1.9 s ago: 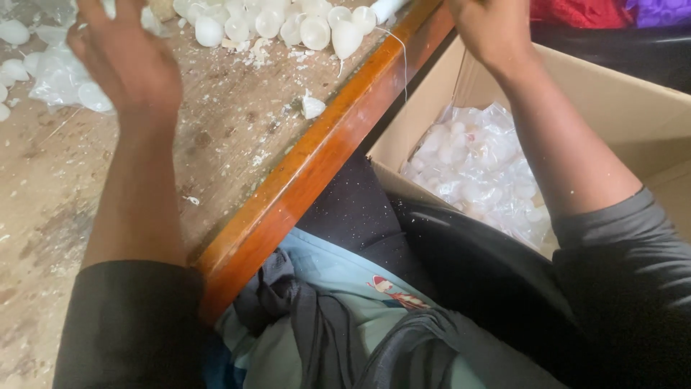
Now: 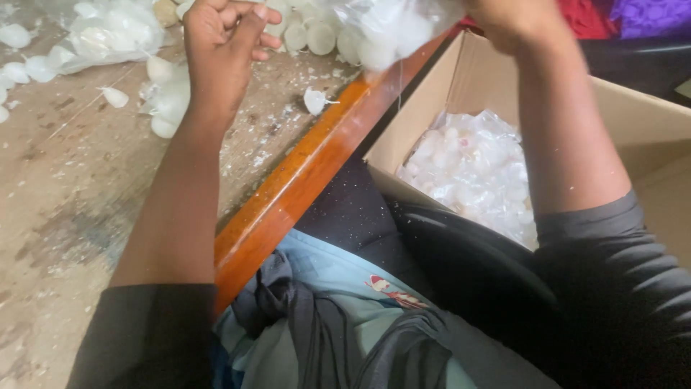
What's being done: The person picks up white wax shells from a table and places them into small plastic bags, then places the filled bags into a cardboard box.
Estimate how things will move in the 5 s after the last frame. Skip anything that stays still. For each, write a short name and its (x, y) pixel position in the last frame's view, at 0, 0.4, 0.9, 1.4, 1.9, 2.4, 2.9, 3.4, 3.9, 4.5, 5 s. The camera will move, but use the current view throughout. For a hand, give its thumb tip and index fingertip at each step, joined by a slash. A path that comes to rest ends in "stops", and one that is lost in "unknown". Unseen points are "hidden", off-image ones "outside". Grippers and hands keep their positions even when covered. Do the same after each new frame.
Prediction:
small clear bag of wax shells: (391, 27) (472, 179) hidden hidden hidden hidden hidden hidden hidden hidden hidden
small clear bag of wax shells: (168, 99) (168, 99) (168, 99) (209, 120) (201, 99) (394, 81) (506, 76) (465, 101) stops
large clear bag of wax shells: (113, 32) (113, 32) (113, 32) (113, 32) (113, 32) (113, 32) (113, 32) (113, 32) (113, 32) (113, 32) (122, 17)
left hand: (262, 7)/(266, 1) (299, 64)/(302, 53) (167, 51)/(161, 32) (239, 97)/(227, 82) (205, 89)/(163, 57) (360, 71)/(340, 26) (357, 73)/(355, 59) (367, 87)/(366, 72) (307, 67)/(309, 58) (211, 52)/(176, 53) (177, 36)/(151, 46)
right hand: outside/(459, 16) (449, 151)/(449, 160) (443, 137)/(440, 127) (453, 99)/(451, 75) (438, 120)/(433, 90) (375, 69)/(366, 19) (485, 71)/(488, 66) (479, 108)/(476, 112) outside (342, 105)/(339, 90) (341, 103)/(338, 89)

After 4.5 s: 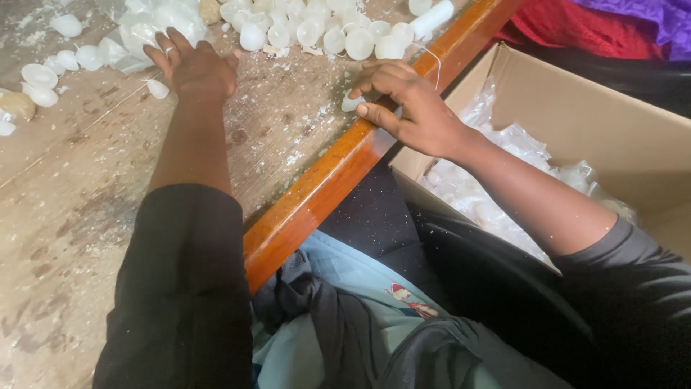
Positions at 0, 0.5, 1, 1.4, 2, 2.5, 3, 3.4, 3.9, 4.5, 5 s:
large clear bag of wax shells: (153, 30) (156, 17) outside (384, 63) (493, 78) (476, 93) (503, 64) (534, 40) (485, 44) outside (438, 5)
small clear bag of wax shells: hidden hidden hidden hidden (566, 110) (537, 72) (558, 91) hidden hidden hidden hidden
left hand: (233, 50)/(199, 50) (202, 33)/(176, 41) outside outside (448, 28)/outside (432, 136)/(447, 110) (396, 126)/(414, 106) (388, 123)/(411, 98) (412, 123)/(426, 78) (410, 91)/(416, 61) (408, 89)/(423, 63)
right hand: (359, 110)/(357, 95) (358, 108)/(356, 94) (367, 95)/(361, 32) (418, 106)/outside (513, 47)/(512, 28) outside (569, 89)/(575, 92) (497, 152)/(503, 143) (485, 94)/(470, 61) (468, 62)/outside (451, 49)/(438, 23)

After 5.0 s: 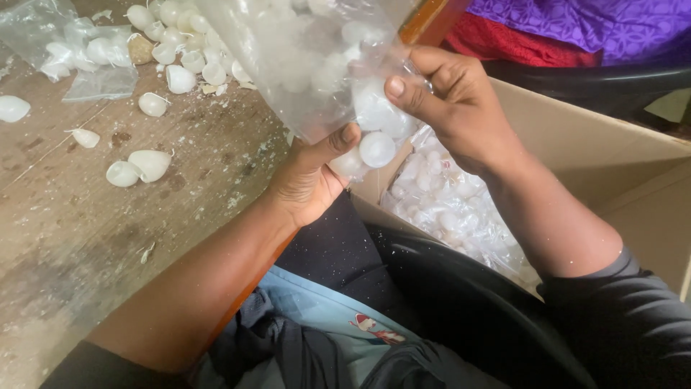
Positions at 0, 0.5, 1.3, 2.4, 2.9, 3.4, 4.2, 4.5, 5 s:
large clear bag of wax shells: (340, 86) (346, 86) (347, 94) (400, 124) (413, 125) (434, 134) (456, 181) (456, 181) hidden
left hand: (353, 128)/(370, 96) (339, 106)/(364, 98) (368, 128)/(378, 104) (339, 125)/(365, 122) (346, 119)/(365, 120) (376, 164)/(394, 132) (385, 173)/(397, 157) (390, 169)/(409, 159) outside
right hand: (390, 88)/(376, 62) (400, 66)/(402, 44) (388, 102)/(392, 10) (436, 53)/(412, 90) (421, 112)/(406, 91) (442, 127)/(426, 97) (436, 236)/(423, 214) (433, 221)/(421, 214) (402, 162)/(388, 150)

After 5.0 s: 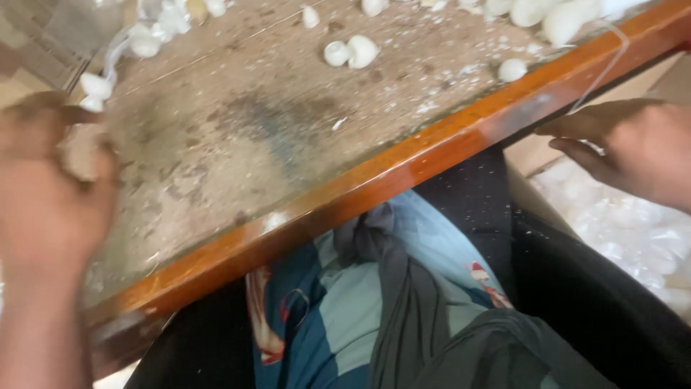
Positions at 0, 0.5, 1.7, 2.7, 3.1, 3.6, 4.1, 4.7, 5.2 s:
small clear bag of wax shells: hidden (80, 219) (427, 55) stops
small clear bag of wax shells: hidden hidden (63, 223) (310, 62) stops
small clear bag of wax shells: hidden hidden hidden (239, 60) (262, 96) stops
small clear bag of wax shells: outside outside outside outside outside outside (360, 26) (403, 20) (403, 20)
small clear bag of wax shells: (157, 24) (157, 24) (157, 24) (157, 24) outside outside (317, 31) (480, 72) outside
left hand: (99, 154)/(83, 141) (41, 162)/(30, 163) (64, 200)/(36, 226) (229, 75)/(237, 81) outside outside (318, 21)/(326, 4) unknown
right hand: (555, 147)/(541, 130) (510, 83)/(504, 69) (491, 87)/(487, 70) (418, 3)/outside outside (283, 13)/outside (392, 33)/(367, 24) (554, 21)/outside outside

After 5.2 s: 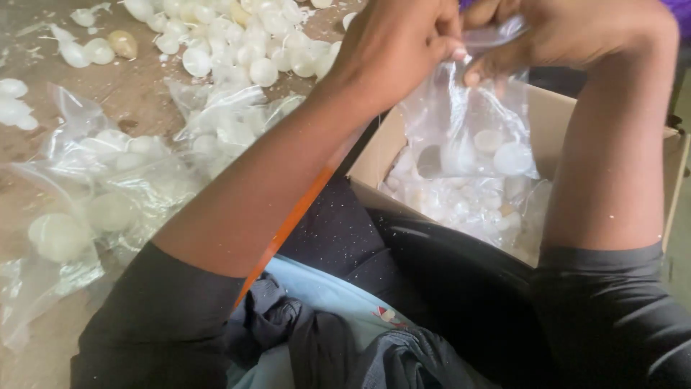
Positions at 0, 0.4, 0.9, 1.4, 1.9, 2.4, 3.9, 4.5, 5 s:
small clear bag of wax shells: (240, 132) (240, 132) (240, 132) (279, 126) (269, 103) (478, 94) hidden hidden hidden
small clear bag of wax shells: (205, 106) (205, 106) (205, 106) (205, 106) (205, 106) (205, 106) (231, 101) (395, 70) (519, 117)
small clear bag of wax shells: (473, 124) (498, 116) hidden hidden hidden hidden hidden hidden hidden
left hand: (455, 47)/(444, 46) (406, 108)/(415, 108) (407, 114)/(416, 117) (308, 89)/(315, 82) (296, 59)/(292, 44) (413, 33)/(400, 43) (246, 88)/(237, 73) outside/(384, 6) (409, 125)/(413, 115)
right hand: (471, 84)/(460, 48) (506, 100)/(496, 99) (462, 182)/(466, 170) (431, 64)/(416, 48) (362, 54)/(341, 51) (499, 61)/(491, 56) (427, 87)/(414, 70) (396, 60)/(402, 10) (523, 119)/(522, 111)

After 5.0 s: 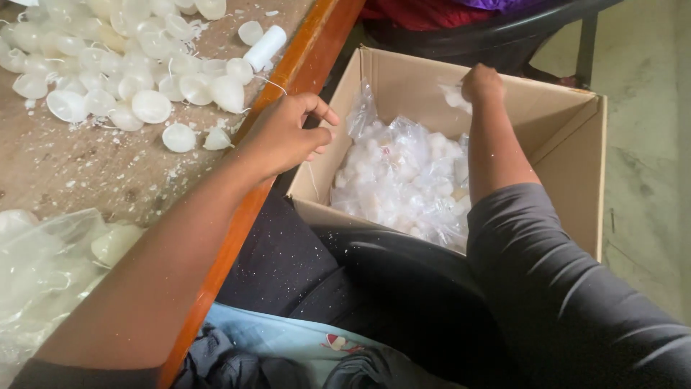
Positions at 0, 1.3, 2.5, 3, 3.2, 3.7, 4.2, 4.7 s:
clear zip bag of large wax shells: (76, 254) (144, 240) (167, 162) (171, 143) (173, 129) (328, 76) (386, 181) hidden
left hand: (330, 135)/(334, 123) (150, 228)/(142, 196) (143, 118)/(108, 77) (51, 76)/(37, 82) (39, 87)/(30, 93) (117, 104)/(91, 112) (158, 142)/(143, 126) (26, 203)/(6, 172)
right hand: (463, 95)/(461, 86) (296, 246)/(248, 217) (191, 159)/(150, 109) (203, 145)/(172, 115) (200, 127)/(178, 102) (342, 68)/(325, 54) (370, 166)/(373, 165) (342, 162)/(340, 158)

